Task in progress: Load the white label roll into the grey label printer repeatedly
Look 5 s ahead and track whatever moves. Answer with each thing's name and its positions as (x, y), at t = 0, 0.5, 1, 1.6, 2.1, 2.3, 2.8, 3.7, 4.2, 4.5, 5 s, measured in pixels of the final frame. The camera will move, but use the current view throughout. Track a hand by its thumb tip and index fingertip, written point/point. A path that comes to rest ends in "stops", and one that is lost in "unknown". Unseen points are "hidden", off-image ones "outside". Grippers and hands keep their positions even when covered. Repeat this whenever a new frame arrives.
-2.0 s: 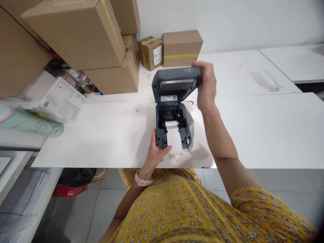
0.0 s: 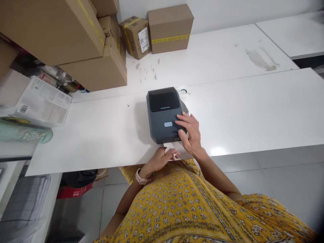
grey label printer: (165, 115) (165, 114) (166, 116) (164, 107) (163, 100) (163, 99) (163, 98) (163, 99) (163, 99) (163, 98) (162, 91)
small white label roll: (165, 118) (165, 118) (165, 118) (165, 118) (165, 118) (165, 118) (165, 117) (205, 108) (195, 109) stops
large white label roll: (183, 93) (183, 93) (183, 93) (183, 93) (183, 93) (183, 93) (183, 93) (183, 93) (183, 93) (184, 90) (162, 107)
left hand: (177, 148)/(177, 160) (150, 142)/(145, 129) (160, 145)/(147, 128) (161, 120)/(146, 106) (168, 128)/(151, 112) (164, 125)/(149, 111) (154, 119)/(143, 103) (152, 119)/(148, 104) stops
right hand: (180, 130)/(174, 123) (162, 137)/(164, 130) (171, 138)/(176, 120) (173, 69)/(179, 21) (166, 28)/outside (163, 93)/(157, 93) (163, 116)/(161, 114) (204, 114)/(201, 106) (197, 102)/(195, 85) (183, 99)/(180, 87) (162, 116)/(155, 101)

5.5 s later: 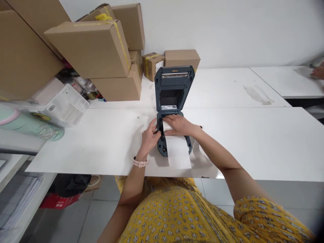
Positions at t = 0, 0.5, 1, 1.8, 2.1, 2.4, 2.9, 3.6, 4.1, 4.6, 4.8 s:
grey label printer: (172, 112) (172, 112) (172, 112) (175, 116) (175, 129) (174, 130) (174, 129) (174, 129) (173, 128) (175, 130) (175, 130)
left hand: (159, 132)/(156, 118) (160, 131)/(157, 120) (168, 142)/(159, 130) (172, 152)/(158, 134) (169, 159)/(156, 137) (160, 147)/(154, 134) (166, 149)/(159, 135) (176, 163)/(171, 174) (151, 150)/(153, 156) (158, 151)/(156, 138) (158, 151)/(157, 137)
right hand: (164, 133)/(162, 121) (167, 157)/(165, 142) (167, 160)/(166, 145) (201, 70)/(183, 73) (190, 145)/(182, 134) (189, 152)/(183, 139) (188, 154)/(177, 141) (188, 148)/(178, 141) (171, 146)/(172, 141) (188, 151)/(189, 134) (190, 152)/(188, 134)

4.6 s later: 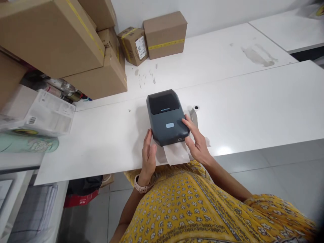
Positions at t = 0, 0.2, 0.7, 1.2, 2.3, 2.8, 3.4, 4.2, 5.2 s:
grey label printer: (167, 117) (167, 118) (169, 112) (161, 100) stops
small white label roll: (195, 109) (195, 109) (195, 109) (195, 109) (195, 109) (195, 109) (204, 104) (168, 119) (165, 119)
large white label roll: (165, 113) (165, 113) (165, 113) (165, 113) (191, 90) (182, 94) stops
left hand: (153, 144)/(150, 130) (153, 143)/(150, 129) (142, 127)/(136, 112) (155, 121)/(148, 115) (152, 121)/(150, 113) (152, 121)/(150, 113) (152, 122)/(150, 113) (154, 121)/(150, 113) (155, 121)/(151, 113)
right hand: (184, 138)/(183, 119) (186, 139)/(181, 120) (187, 113)/(186, 79) (157, 57)/(159, 24) (188, 96)/(185, 72) (179, 100)/(178, 83) (198, 109)/(193, 99) (163, 119)/(163, 118) (168, 145)/(161, 137)

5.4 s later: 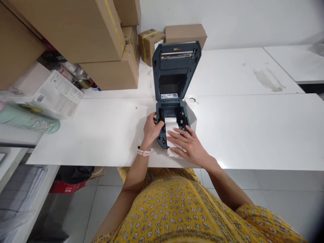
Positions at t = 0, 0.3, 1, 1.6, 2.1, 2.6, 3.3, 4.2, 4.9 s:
grey label printer: (172, 103) (173, 102) (172, 102) (173, 102) (175, 119) (175, 120) (176, 120) (176, 117) (172, 103)
left hand: (161, 121)/(158, 114) (163, 121)/(159, 113) (164, 120)/(159, 112) (173, 141)/(154, 125) (175, 150)/(156, 130) (159, 147)/(160, 149) (184, 150)/(184, 164) (150, 135)/(152, 134) (164, 120)/(157, 110)
right hand: (172, 148)/(165, 138) (173, 149)/(166, 140) (175, 152)/(167, 139) (213, 67)/(205, 53) (195, 124)/(182, 115) (188, 137)/(183, 127) (188, 135)/(180, 129) (189, 132)/(182, 115) (196, 2)/(189, 7)

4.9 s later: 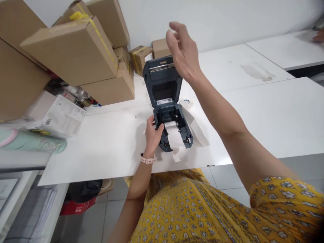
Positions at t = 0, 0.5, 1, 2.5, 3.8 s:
small white label roll: (170, 125) (171, 127) (181, 119) (206, 115) (206, 115)
large white label roll: (186, 104) (186, 104) (186, 104) (181, 106) (169, 121)
right hand: (169, 29)/(166, 31) (172, 125)/(168, 125) (186, 124)/(173, 116) (185, 120)/(177, 107) (163, 129)/(160, 117)

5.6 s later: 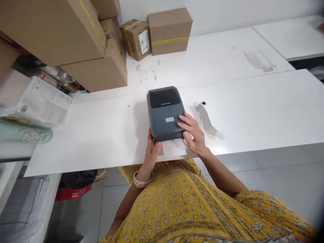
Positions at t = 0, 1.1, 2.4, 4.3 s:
grey label printer: (167, 114) (168, 114) (166, 114) (162, 94)
right hand: (184, 132)/(177, 123) (186, 136)/(178, 128) (174, 133)/(170, 122) (164, 119)/(154, 105)

